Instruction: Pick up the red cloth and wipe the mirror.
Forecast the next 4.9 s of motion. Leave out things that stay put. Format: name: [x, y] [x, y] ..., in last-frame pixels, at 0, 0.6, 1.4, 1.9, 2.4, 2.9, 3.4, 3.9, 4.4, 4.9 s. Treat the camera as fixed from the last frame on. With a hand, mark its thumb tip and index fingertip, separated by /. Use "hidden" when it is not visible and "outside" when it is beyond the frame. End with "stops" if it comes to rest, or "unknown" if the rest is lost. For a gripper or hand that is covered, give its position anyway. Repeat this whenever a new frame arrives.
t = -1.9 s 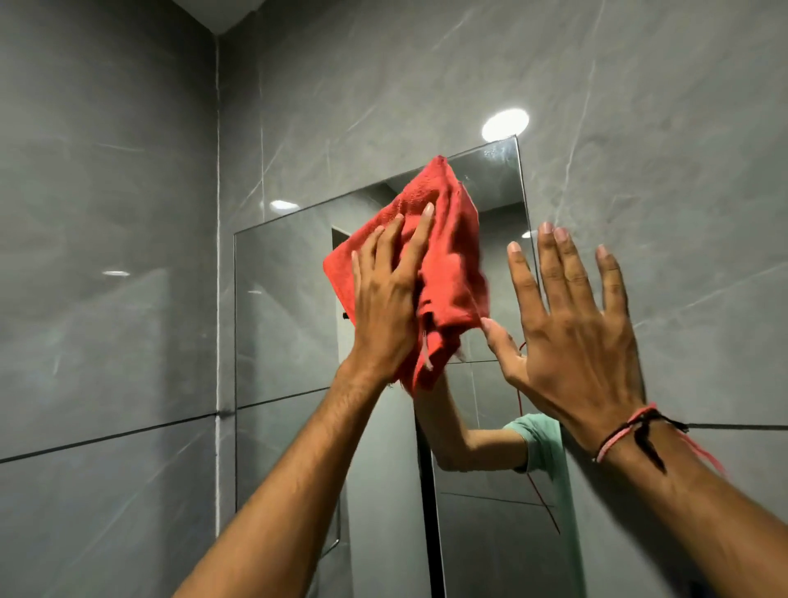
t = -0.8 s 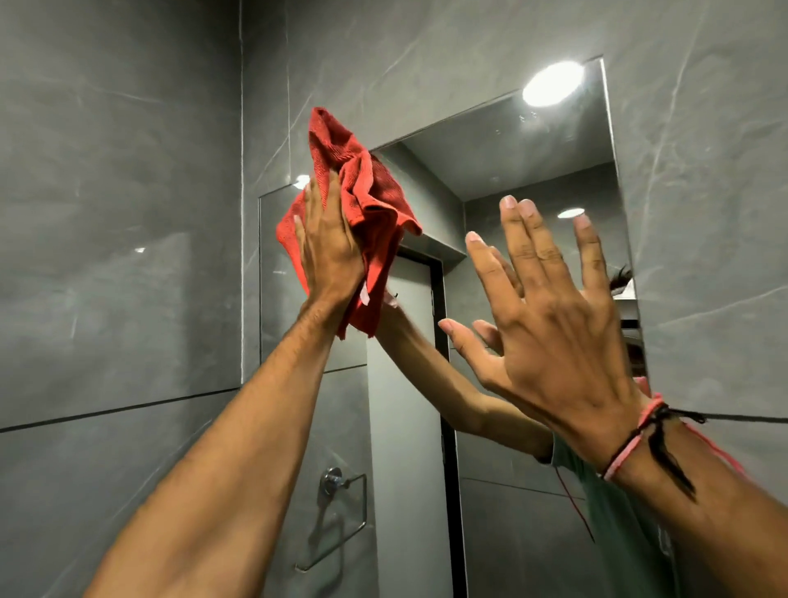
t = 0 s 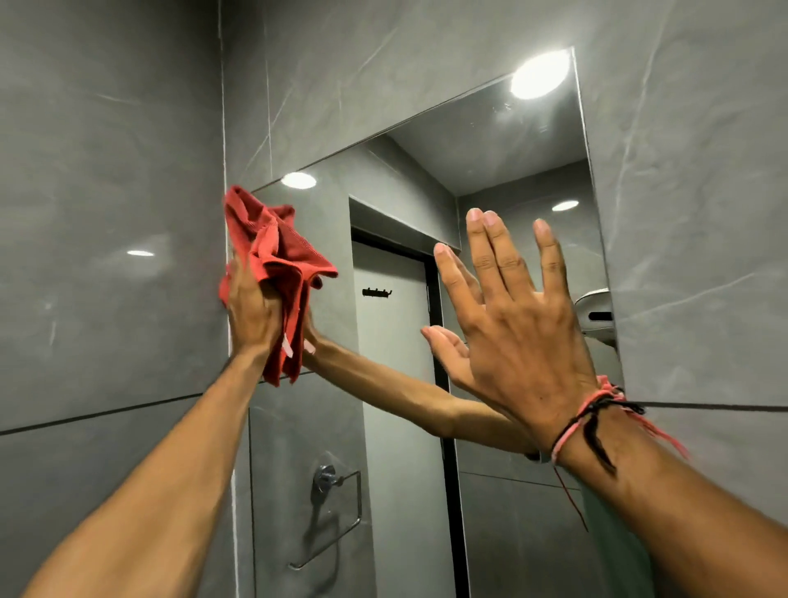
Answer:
red cloth: [276, 265] [311, 343] [598, 350] [391, 397] [284, 421] [315, 460] [527, 513] [546, 528] [346, 495] [281, 512]
left hand: [275, 260]/[264, 225] [328, 342]/[302, 301] [649, 405]/[618, 333] [398, 407]/[368, 353] [293, 463]/[299, 460] [335, 489]/[306, 452] [588, 593]/[542, 501] outside/[537, 505] [365, 532]/[322, 487] [308, 509]/[263, 477]
right hand: [437, 326]/[453, 240] [436, 332]/[452, 243] [695, 266]/[670, 171] [543, 332]/[561, 246] [500, 401]/[504, 320] [486, 408]/[497, 320] [572, 415]/[576, 318] [675, 421]/[682, 307] [633, 406]/[630, 300] [633, 396]/[630, 293]

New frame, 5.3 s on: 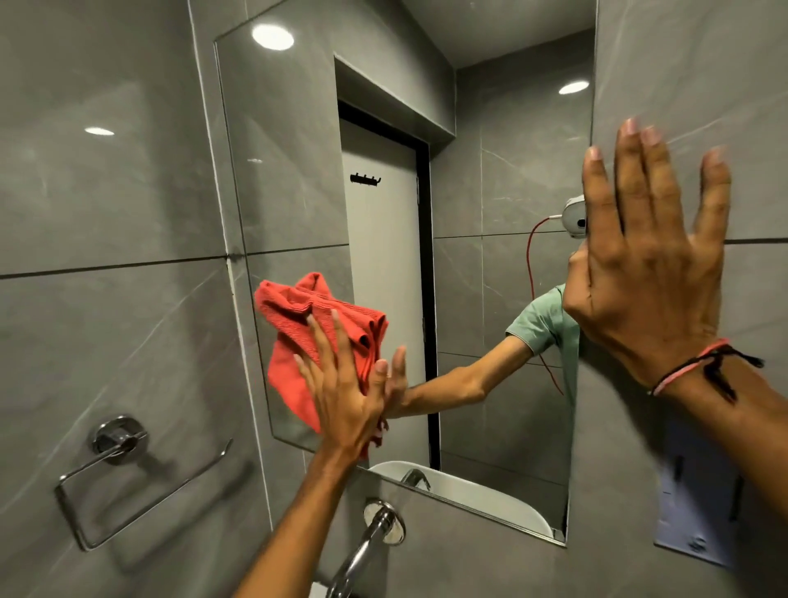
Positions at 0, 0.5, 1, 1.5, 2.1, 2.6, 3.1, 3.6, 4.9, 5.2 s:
red cloth: [323, 348] [539, 402] [526, 408] [386, 391] [349, 418] [514, 451] [543, 484] [593, 500] outside outside
left hand: [379, 353]/[334, 312] [629, 479]/[609, 403] [567, 439]/[528, 362] [400, 411]/[354, 354] [380, 436]/[339, 410] [596, 523]/[540, 432] [501, 481]/[515, 416] [506, 465]/[498, 427] outside outside
right hand: [593, 238]/[613, 138] [622, 234]/[642, 151] [592, 249]/[619, 163] [518, 243]/[577, 149] [499, 250]/[550, 161] [531, 277]/[558, 199] [545, 452]/[548, 401] [688, 422]/[661, 395] unknown

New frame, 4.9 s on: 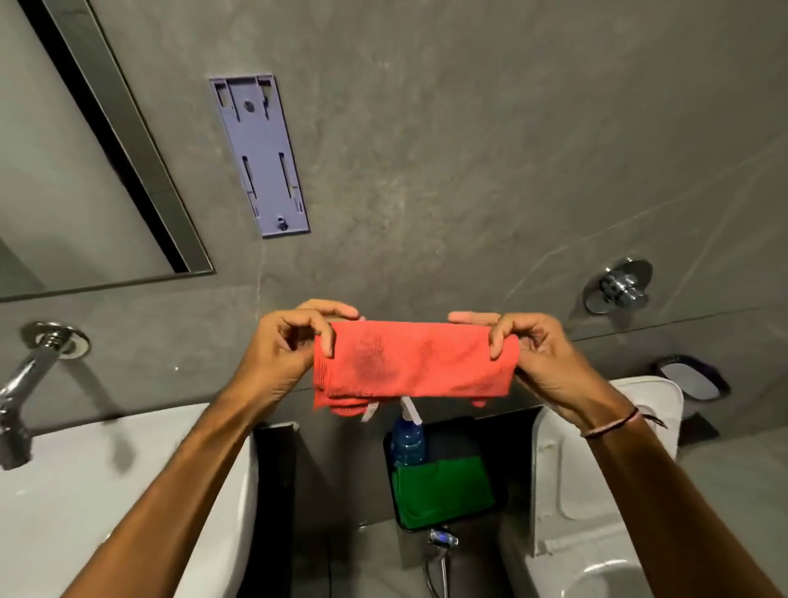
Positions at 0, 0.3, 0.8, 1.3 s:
red cloth: [414, 363] [435, 408] [444, 396] [443, 400]
left hand: [335, 344]/[330, 352] [366, 362]/[381, 379] [449, 345]/[454, 301] [434, 383]/[420, 351]
right hand: [478, 355]/[497, 359] [501, 363]/[489, 389] [449, 390]/[437, 389] [452, 383]/[437, 387]

